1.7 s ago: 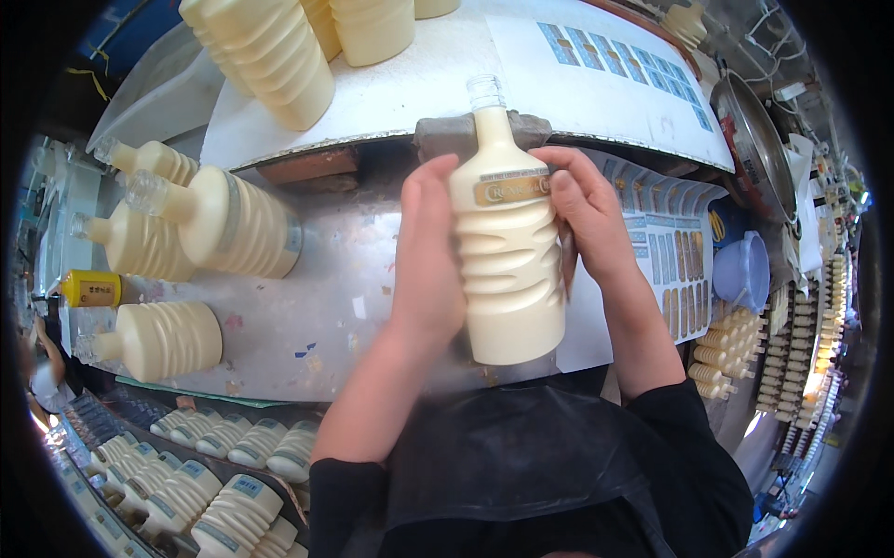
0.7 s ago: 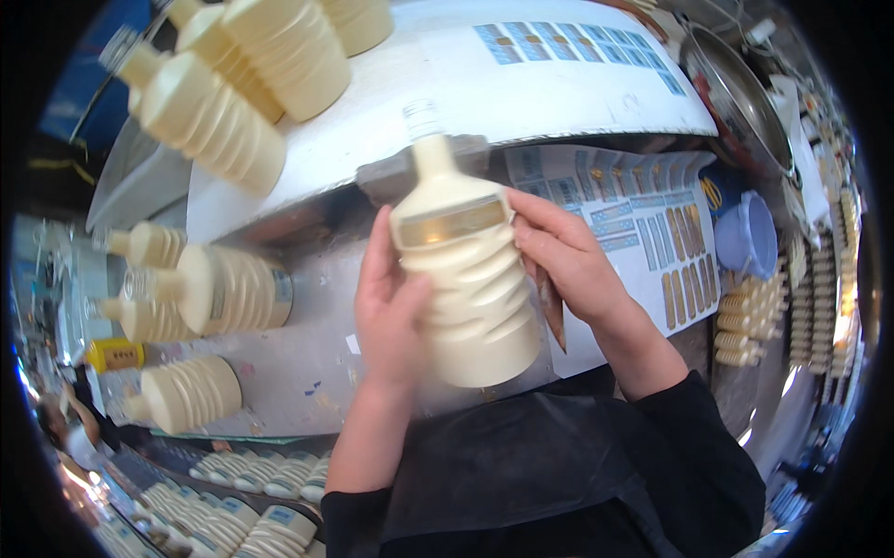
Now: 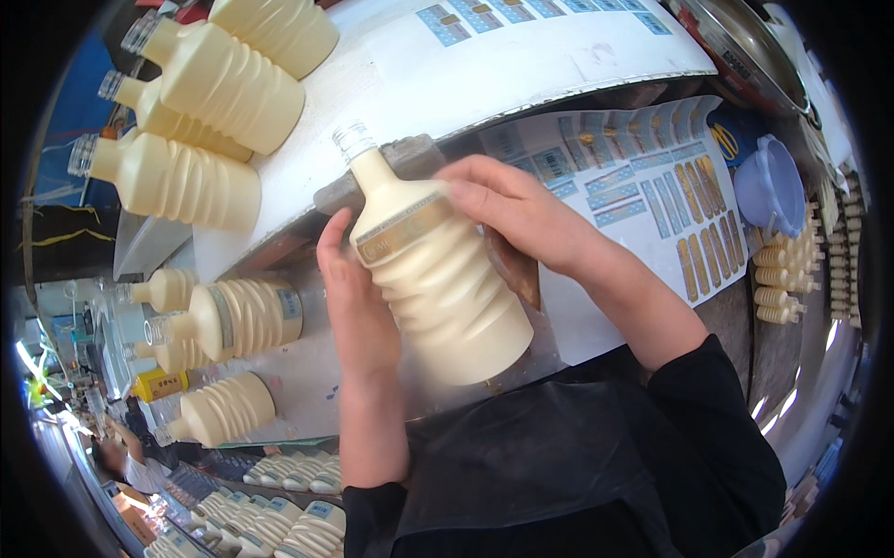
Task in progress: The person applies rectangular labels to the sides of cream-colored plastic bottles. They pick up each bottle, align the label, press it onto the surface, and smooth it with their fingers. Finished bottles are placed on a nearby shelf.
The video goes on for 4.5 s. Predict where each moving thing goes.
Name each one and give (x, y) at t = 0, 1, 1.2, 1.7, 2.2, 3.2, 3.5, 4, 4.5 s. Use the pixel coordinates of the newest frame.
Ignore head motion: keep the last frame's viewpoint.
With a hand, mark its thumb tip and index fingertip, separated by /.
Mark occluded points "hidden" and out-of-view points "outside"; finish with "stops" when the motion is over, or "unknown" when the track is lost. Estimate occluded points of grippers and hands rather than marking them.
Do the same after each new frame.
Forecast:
cream ribbed bottle with gold label: (436, 276) (435, 276) (434, 275) (439, 275) (437, 275) (438, 275) (437, 274) (433, 278) (424, 238)
brown flat scraper: (515, 268) (505, 265) (507, 259) (507, 264) (513, 262) (516, 263) (516, 266) (412, 203) (427, 182)
left hand: (338, 249)/(357, 213) (376, 217)/(373, 203) (376, 217)/(362, 203) (377, 220)/(368, 202) (364, 222)/(372, 200) (354, 225)/(371, 202) (358, 228)/(373, 204) (350, 233)/(363, 209) (346, 242)/(370, 220)
right hand: (447, 193)/(428, 192) (412, 212)/(412, 200) (419, 201)/(413, 200) (429, 187)/(410, 194) (434, 193)/(422, 185) (436, 206)/(432, 178) (438, 207)/(432, 181) (446, 212)/(426, 190) (412, 333)/(365, 312)

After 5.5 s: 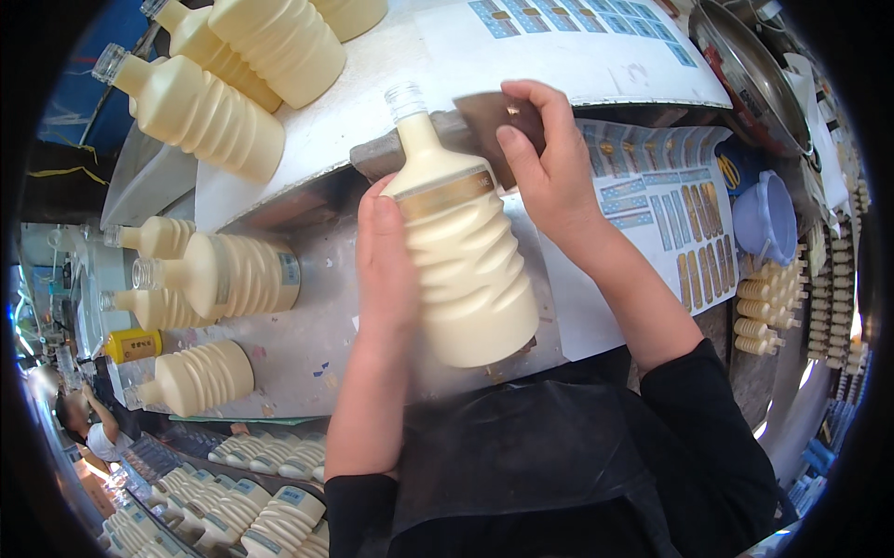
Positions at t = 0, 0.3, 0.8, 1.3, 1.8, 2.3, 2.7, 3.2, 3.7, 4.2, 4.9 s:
brown flat scraper: (497, 128) (444, 132) (485, 122) (469, 121) (358, 159) (488, 122) (472, 135) (556, 132) (570, 193) (593, 269) (586, 331)
blue rectangular label with gold emblem: (493, 18) (493, 18) (493, 18) (493, 18) (493, 18) (493, 18) (493, 18) (493, 18) (514, 73) (527, 154) (485, 322)
left hand: (382, 191)/(405, 176) (398, 182)/(406, 173) (376, 190)/(409, 173) (355, 211)/(422, 170) (356, 211)/(416, 170) (383, 195)/(420, 183) (375, 199)/(407, 184) (450, 281)/(396, 235) (453, 285)/(397, 239) (453, 327)/(406, 274) (438, 325)/(403, 272)
right hand: (510, 121)/(513, 80) (463, 136)/(462, 85) (496, 117)/(497, 75) (488, 120)/(477, 70) (375, 162)/(371, 124) (509, 129)/(509, 78) (492, 150)/(481, 110) (540, 58)/(533, 62) (547, 132)/(530, 102) (553, 202)/(537, 189) (561, 295)/(539, 278)

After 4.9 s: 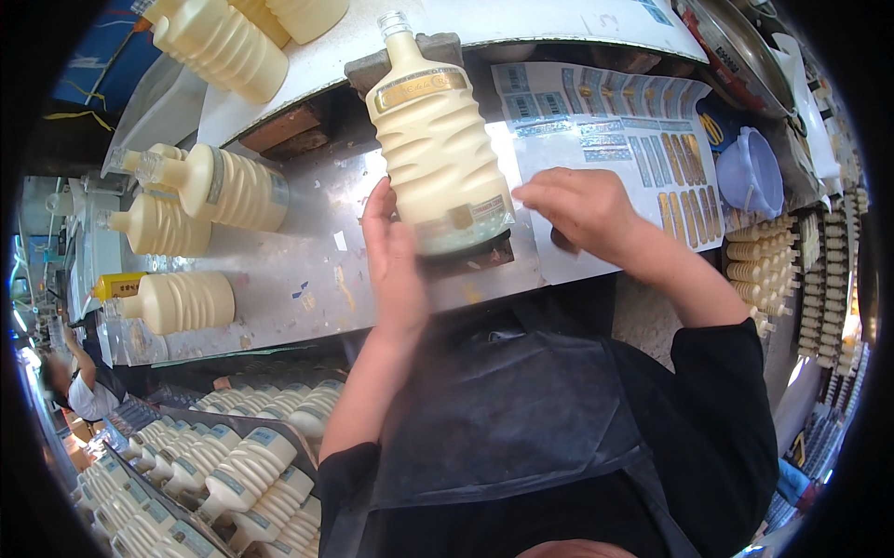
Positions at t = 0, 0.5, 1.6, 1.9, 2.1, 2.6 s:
brown flat scraper: (564, 240) (538, 270) (534, 269) (534, 272) (533, 273) (552, 257)
left hand: (415, 220)/(387, 181) (431, 212)/(392, 178) (426, 223)/(389, 186) (429, 222)/(389, 186) (427, 224)/(388, 186) (462, 244)/(401, 192)
right hand: (538, 203)/(516, 184) (484, 206)/(486, 171) (492, 206)/(489, 169) (492, 210)/(490, 167) (490, 212)/(490, 169) (514, 182)/(491, 172)

